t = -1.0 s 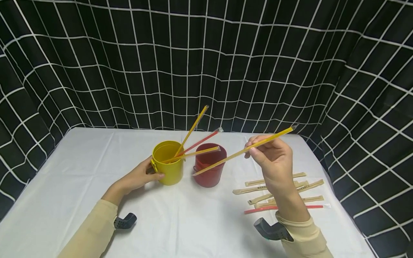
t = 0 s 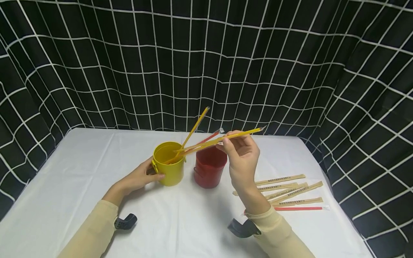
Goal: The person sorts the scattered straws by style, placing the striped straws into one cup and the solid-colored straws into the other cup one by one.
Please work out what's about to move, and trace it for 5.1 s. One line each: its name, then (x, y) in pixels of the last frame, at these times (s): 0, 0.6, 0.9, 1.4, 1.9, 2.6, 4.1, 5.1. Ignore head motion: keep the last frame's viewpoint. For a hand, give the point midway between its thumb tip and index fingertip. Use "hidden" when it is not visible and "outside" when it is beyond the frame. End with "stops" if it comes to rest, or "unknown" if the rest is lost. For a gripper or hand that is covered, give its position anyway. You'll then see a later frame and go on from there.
yellow straw in clear wrapper: (218, 140) (200, 142) (200, 142) (192, 143) stops
right hand: (232, 136) (216, 137) (217, 137) (209, 146) (211, 148) (227, 153) (273, 194) (276, 204)

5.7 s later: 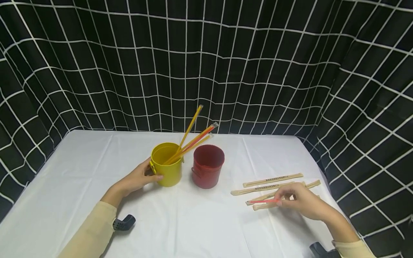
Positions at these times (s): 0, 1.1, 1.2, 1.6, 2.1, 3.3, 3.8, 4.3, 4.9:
red straw in clear wrapper: (281, 201) (273, 171) (272, 169) (272, 160) (274, 150) (269, 132) (258, 135) (253, 139) (210, 143)
right hand: (279, 195) (273, 167) (273, 165) (273, 156) (276, 146) (274, 130) (263, 133) (257, 137) (219, 142)

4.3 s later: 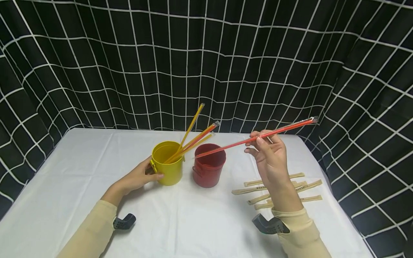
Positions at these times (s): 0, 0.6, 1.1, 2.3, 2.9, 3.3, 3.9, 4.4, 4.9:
red straw in clear wrapper: (256, 138) (212, 142) (195, 139) stops
left hand: (177, 161) (177, 161) (177, 161) (177, 161) (173, 158) (158, 141) (167, 137) (198, 151) (212, 160)
right hand: (260, 136) (221, 141) (205, 138) (204, 140) (220, 141) (230, 142) (244, 149) (262, 152) (268, 154)

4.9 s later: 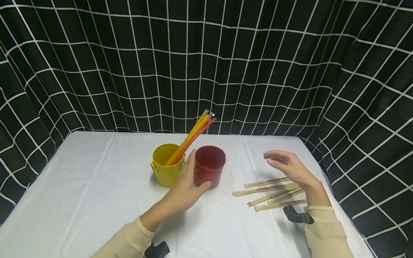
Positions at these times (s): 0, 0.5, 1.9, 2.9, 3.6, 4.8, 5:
brown paper-wrapped straw: (274, 181) (274, 181) (274, 179) (283, 141) (285, 142) (241, 146) (238, 147)
right hand: (268, 156) (273, 170) (276, 175) (283, 143) (277, 142) (242, 147) (239, 150)

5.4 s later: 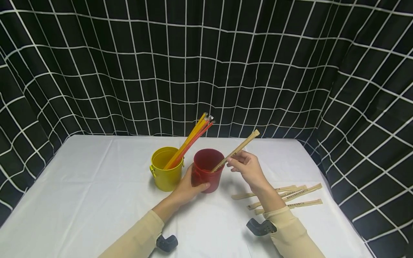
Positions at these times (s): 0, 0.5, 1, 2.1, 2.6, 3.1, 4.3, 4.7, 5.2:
brown paper-wrapped straw: (235, 152) (227, 157) stops
brown paper-wrapped straw: (264, 192) (264, 192) (264, 192) (264, 192) (264, 192) (263, 192) (262, 177) (261, 166) (275, 159)
right hand: (235, 155) (238, 155) (253, 159) (265, 179) (265, 184) (265, 186) (266, 173) (266, 165) (271, 162)

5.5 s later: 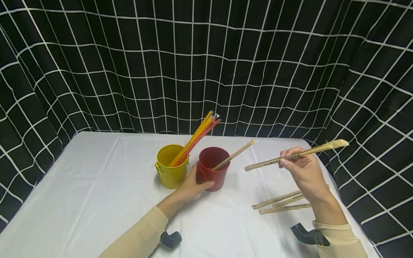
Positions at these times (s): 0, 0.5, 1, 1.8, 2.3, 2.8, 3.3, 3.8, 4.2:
brown paper-wrapped straw: (292, 156) (290, 154) (277, 143) (256, 150) (251, 151) (245, 151) (232, 153) stops
right hand: (283, 157) (282, 154) (272, 143) (255, 150) (250, 150) (244, 152) (236, 159) (243, 160) (249, 157)

